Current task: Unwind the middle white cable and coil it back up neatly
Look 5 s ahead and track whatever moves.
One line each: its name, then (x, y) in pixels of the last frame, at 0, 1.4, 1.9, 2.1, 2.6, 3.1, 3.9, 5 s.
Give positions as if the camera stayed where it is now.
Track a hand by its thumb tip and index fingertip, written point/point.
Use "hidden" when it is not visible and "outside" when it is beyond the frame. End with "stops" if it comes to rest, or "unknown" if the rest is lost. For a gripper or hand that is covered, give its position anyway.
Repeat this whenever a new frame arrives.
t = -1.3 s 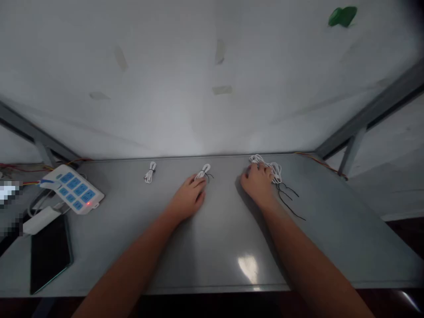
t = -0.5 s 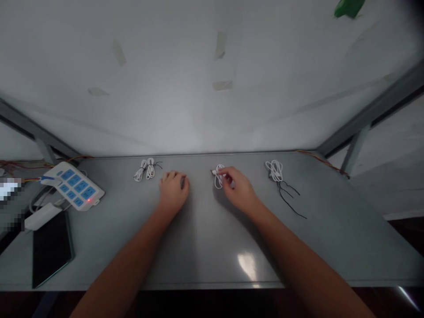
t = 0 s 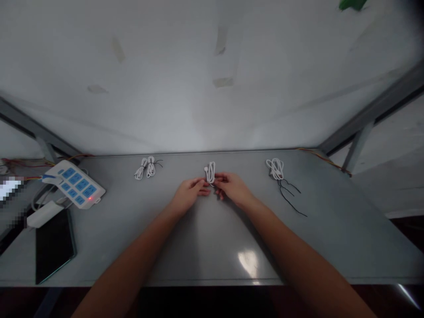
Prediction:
white USB cable: (211, 173) (202, 180) (204, 177) (201, 176) (203, 176) (205, 175) stops
left hand: (206, 179)/(210, 181) (200, 180)/(197, 183) unknown
right hand: (213, 183)/(209, 179) (221, 187)/(207, 182) (250, 167)/(251, 172) (258, 155)/(259, 170) (261, 156)/(258, 157) (256, 153)/(257, 157) (217, 182)/(208, 179) (218, 181)/(210, 179)

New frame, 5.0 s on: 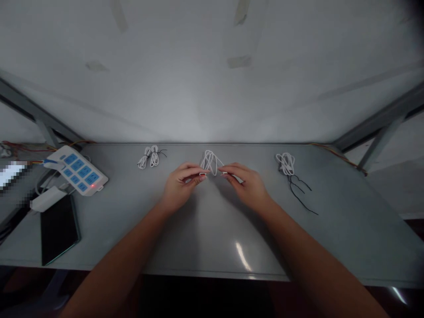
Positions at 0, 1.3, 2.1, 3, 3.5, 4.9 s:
white USB cable: (210, 163) (214, 182) (216, 174) (205, 175) (210, 176) (213, 179)
left hand: (205, 175)/(208, 171) (213, 175)/(216, 175) (207, 167)/(213, 174) (199, 164)/(203, 171) (204, 165)/(204, 171) (207, 171)/(207, 173)
right hand: (225, 174)/(217, 171) (218, 180)/(221, 174) (221, 172)/(221, 171) (290, 178)/(292, 180) unknown

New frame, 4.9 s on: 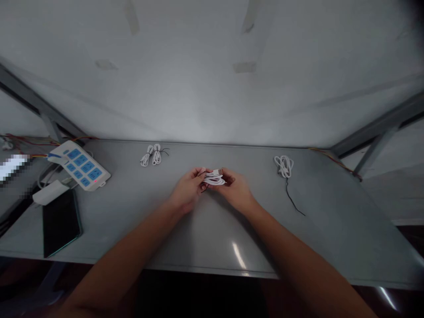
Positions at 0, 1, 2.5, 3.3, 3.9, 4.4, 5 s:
left hand: (209, 170)/(209, 173) (216, 180)/(216, 178) (210, 178)/(213, 177) (208, 171)/(211, 175) (214, 175)/(215, 175) (214, 175)/(216, 176) (215, 178)/(216, 182)
right hand: (207, 185)/(210, 178) (212, 187)/(218, 180) (211, 185)/(208, 178) (218, 177)/(210, 178) (217, 176)/(216, 177) (218, 178)/(214, 180) (220, 179)/(216, 182)

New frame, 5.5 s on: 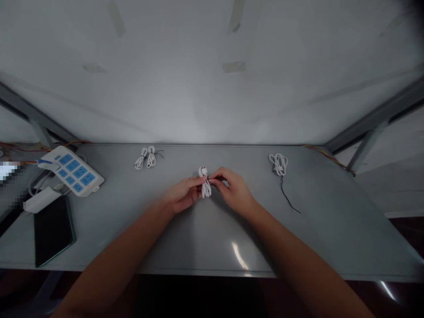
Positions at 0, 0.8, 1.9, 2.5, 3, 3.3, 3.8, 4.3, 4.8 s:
white USB cable: (205, 182) (211, 178) (210, 181) (210, 179) (210, 177) (209, 174) (211, 181) (199, 165) (204, 166)
black twist tie: (210, 179) (213, 176) hidden (212, 178) (213, 178) (214, 179) (215, 179) (205, 162) (209, 166)
left hand: (208, 177)/(210, 180) (203, 183)/(213, 187) (205, 179)/(212, 177) (213, 184)/(205, 166) (209, 179)/(215, 177) (212, 181)/(211, 181) (205, 181)/(215, 183) (205, 174)/(206, 162) (202, 175)/(204, 160)
right hand: (211, 180)/(210, 182) (214, 174)/(217, 177) (212, 177)/(213, 180) (212, 176)/(214, 180) (213, 175)/(214, 178) (213, 176)/(215, 180) (215, 177)/(214, 178) (218, 170)/(221, 164) (209, 181)/(218, 162)

